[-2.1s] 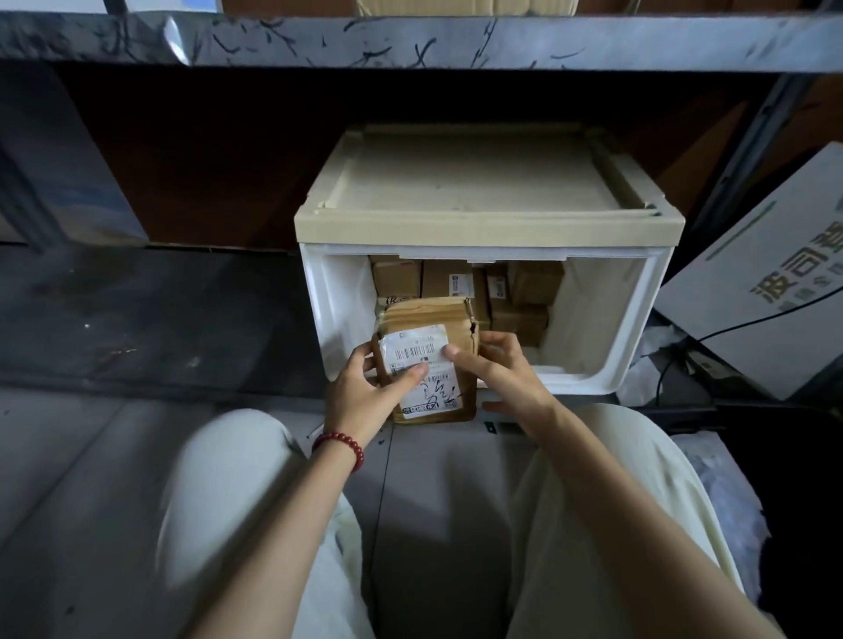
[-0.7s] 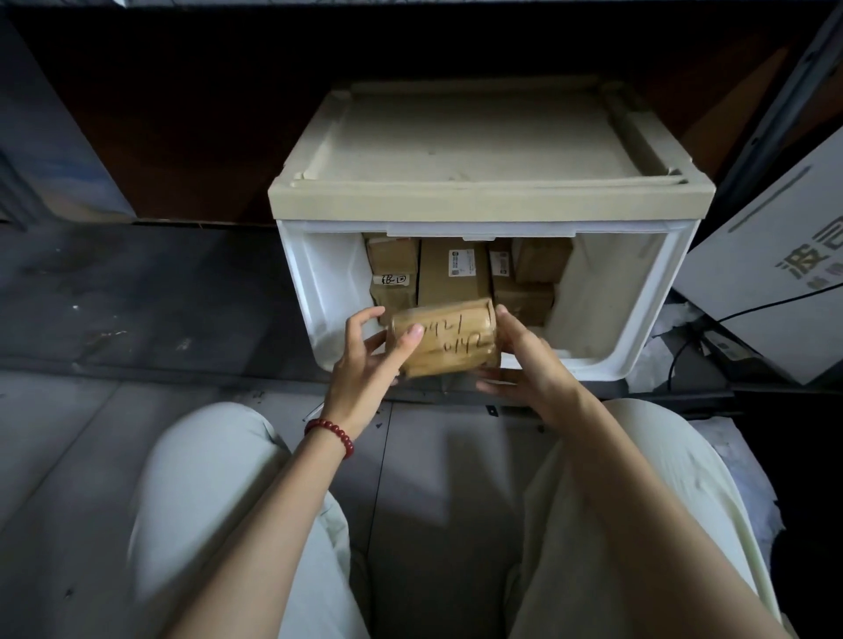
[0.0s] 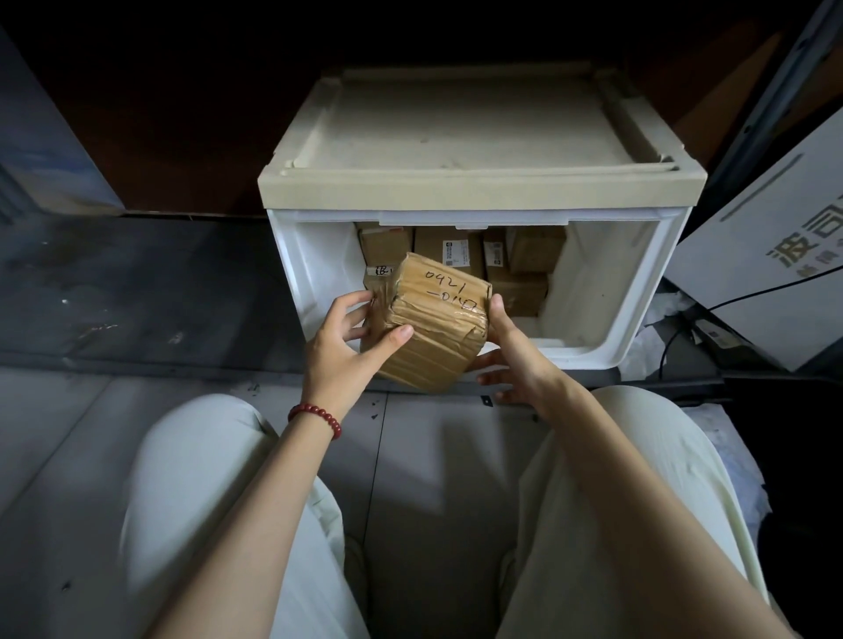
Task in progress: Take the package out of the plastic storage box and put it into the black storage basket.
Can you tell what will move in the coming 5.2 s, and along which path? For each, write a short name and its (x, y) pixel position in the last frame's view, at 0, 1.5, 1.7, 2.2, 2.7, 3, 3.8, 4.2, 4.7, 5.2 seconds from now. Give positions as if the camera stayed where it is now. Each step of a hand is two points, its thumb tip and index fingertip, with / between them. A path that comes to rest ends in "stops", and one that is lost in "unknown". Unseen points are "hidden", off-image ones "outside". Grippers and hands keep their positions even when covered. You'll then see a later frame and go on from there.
small crumpled taped cardboard parcel: (433, 323) (677, 310) (760, 366) outside outside outside outside outside stops
left hand: (412, 331)/(377, 296) (701, 241)/(663, 220) (785, 300)/(720, 281) outside outside outside outside outside (684, 371)/(652, 352) (425, 288)/(402, 277)
right hand: (497, 293)/(458, 338) (781, 254)/(761, 269) outside outside outside outside outside outside (737, 407)/(761, 402) (480, 300)/(512, 283)

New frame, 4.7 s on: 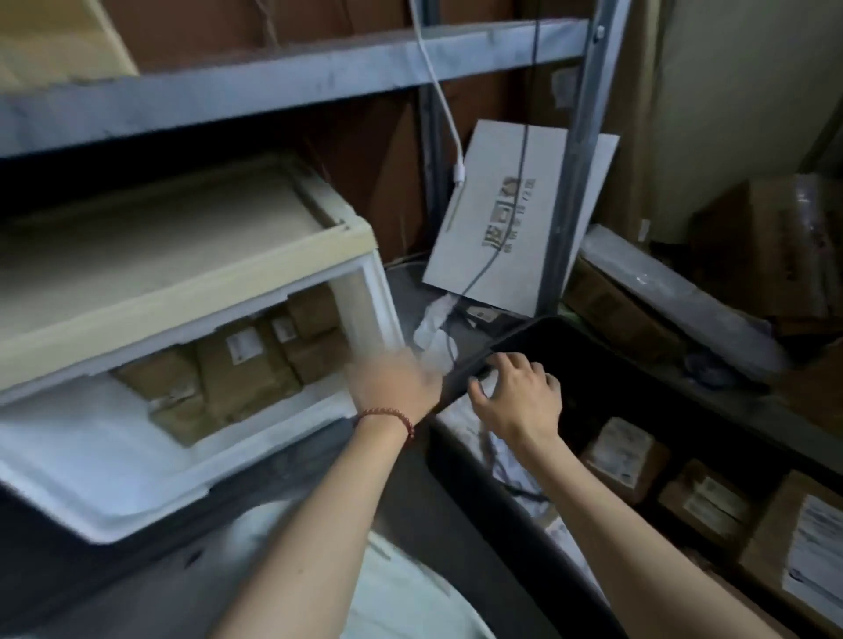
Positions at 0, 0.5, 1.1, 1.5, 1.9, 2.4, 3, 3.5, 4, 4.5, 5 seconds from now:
flat cardboard box with small white label: (242, 365) (242, 365) (242, 365) (242, 365) (242, 365) (245, 379) (224, 389) (247, 414) (236, 413) (235, 408) (243, 396)
left hand: (431, 368)/(411, 362) (168, 415)/(146, 413) (197, 417)/(167, 393) (188, 402)/(166, 389) (219, 392)/(186, 385) (227, 387)/(219, 398) (199, 382)/(182, 402) (192, 432)/(187, 422) (159, 433)/(135, 428) (138, 431)/(140, 434) (139, 430)/(156, 432)
right hand: (472, 376)/(490, 362) (232, 398)/(266, 365) (227, 398)/(260, 362) (239, 377)/(272, 349) (252, 373)/(288, 355) (249, 374)/(277, 368) (229, 396)/(243, 394) (276, 384)/(303, 371) (294, 371)/(300, 364) (305, 361)/(301, 373) (301, 362)/(297, 367)

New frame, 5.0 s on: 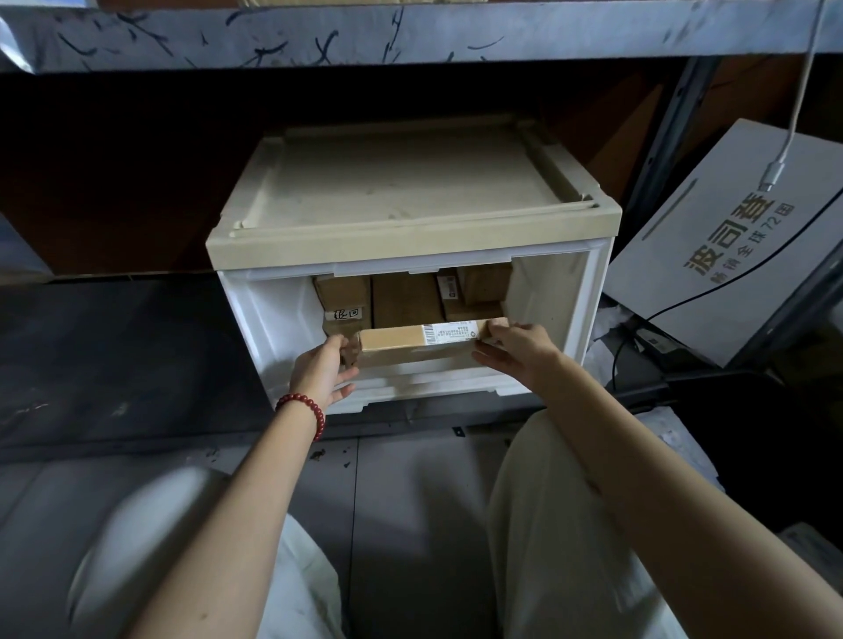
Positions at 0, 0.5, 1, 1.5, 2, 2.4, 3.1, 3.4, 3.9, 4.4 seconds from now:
flat cardboard box with small white label: (424, 339) (422, 334) (420, 320) (418, 325) (462, 328) (567, 345) outside outside outside outside
left hand: (342, 336)/(349, 343) (341, 328)/(346, 324) (343, 322)/(336, 315) (353, 321)/(340, 313) (397, 334)/(369, 309) (466, 315)/(449, 300) (728, 386)/(691, 367) (808, 452)/(782, 417) (793, 521)/(774, 482) (823, 587)/(815, 541)
right hand: (486, 327)/(483, 330) (498, 314)/(496, 330) (491, 308)/(488, 319) (491, 318)/(498, 315) (511, 341)/(526, 320) (603, 339)/(611, 328) outside outside outside outside

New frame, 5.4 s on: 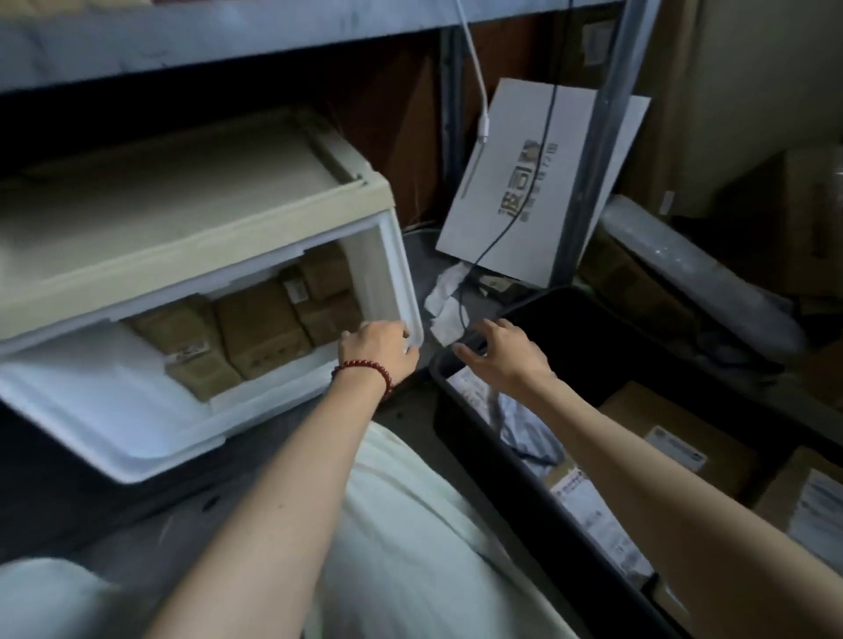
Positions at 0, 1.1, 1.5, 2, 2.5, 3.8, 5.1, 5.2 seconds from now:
taped cardboard box with blue-and-white label: (261, 329) (261, 329) (261, 329) (256, 335) (259, 342) (226, 401) (214, 388) (213, 373)
left hand: (415, 341)/(406, 331) (224, 365)/(201, 339) (236, 361)/(219, 343) (246, 351)/(225, 349) (231, 334)/(210, 357) (189, 425)/(160, 415) (228, 441)/(132, 377) (220, 431)/(125, 377)
right hand: (454, 343)/(470, 327) (257, 356)/(289, 323) (268, 345)/(305, 316) (278, 336)/(309, 324) (273, 324)/(305, 320) (259, 390)/(286, 370) (250, 362)/(276, 342) (251, 359)/(267, 337)

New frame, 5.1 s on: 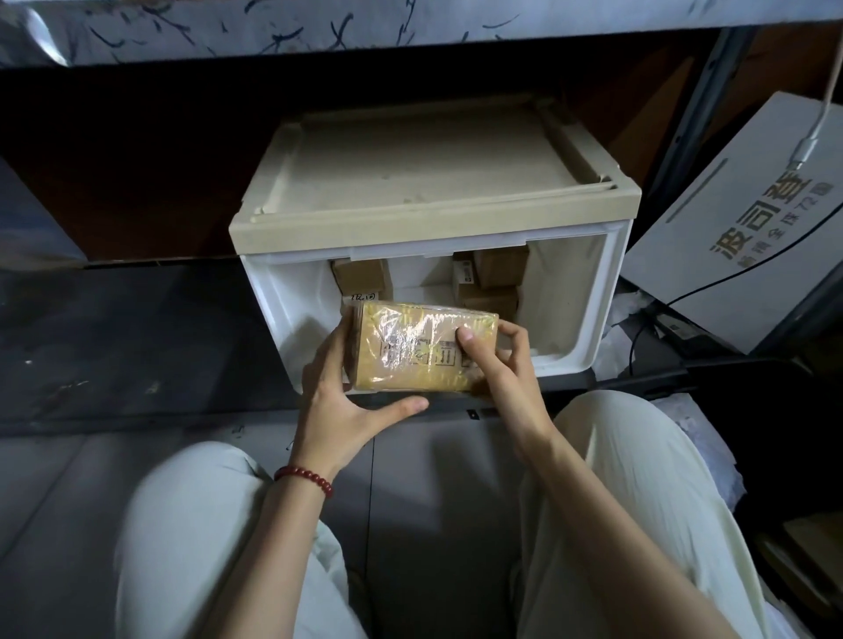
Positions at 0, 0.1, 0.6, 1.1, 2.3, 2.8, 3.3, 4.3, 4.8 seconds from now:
taped cardboard box with blue-and-white label: (421, 348) (425, 334) (420, 365) (432, 371) (422, 372) (471, 311) (769, 319) outside (819, 432)
left hand: (425, 402)/(359, 314) (419, 390)/(354, 312) (408, 366)/(363, 336) (418, 377)/(379, 322) (367, 348)/(364, 345) (436, 311)/(397, 263) (813, 346)/(694, 240) outside (816, 424)/(773, 386)
right hand: (461, 336)/(476, 323) (463, 334)/(472, 316) (476, 316)/(452, 312) (482, 317)/(485, 331) (463, 336)/(461, 334) (531, 288)/(539, 256) outside outside outside

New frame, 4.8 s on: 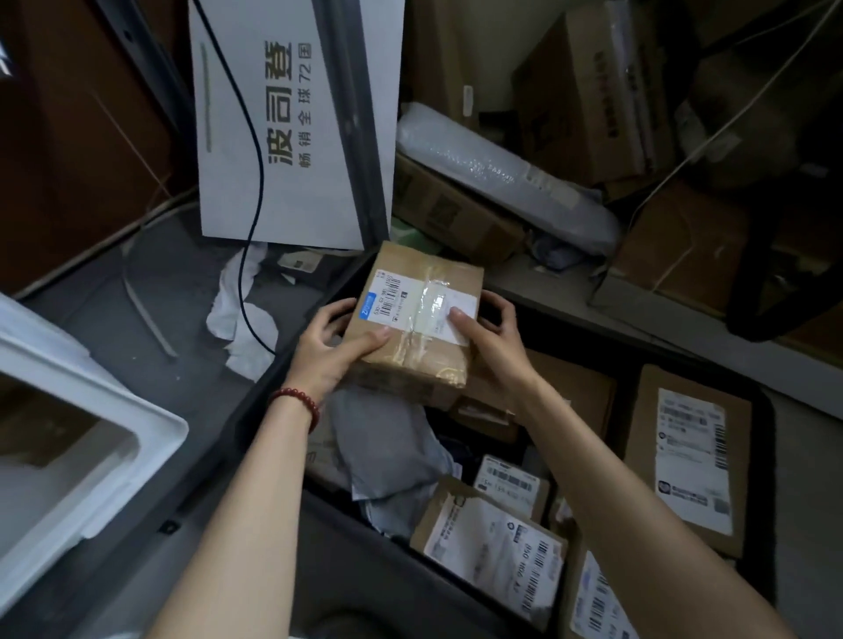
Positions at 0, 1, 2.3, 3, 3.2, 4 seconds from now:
taped cardboard box with blue-and-white label: (416, 320) (411, 298) (407, 319) (418, 332) stops
left hand: (396, 335)/(364, 304) (389, 318)/(350, 301) (381, 340)/(373, 318) (429, 364)/(428, 343) (427, 361)/(426, 345) (319, 404)/(307, 389)
right hand: (444, 311)/(473, 293) (456, 312)/(480, 299) (413, 350)/(461, 332) (435, 366)/(462, 356) (441, 359)/(461, 361) (352, 386)/(373, 350)

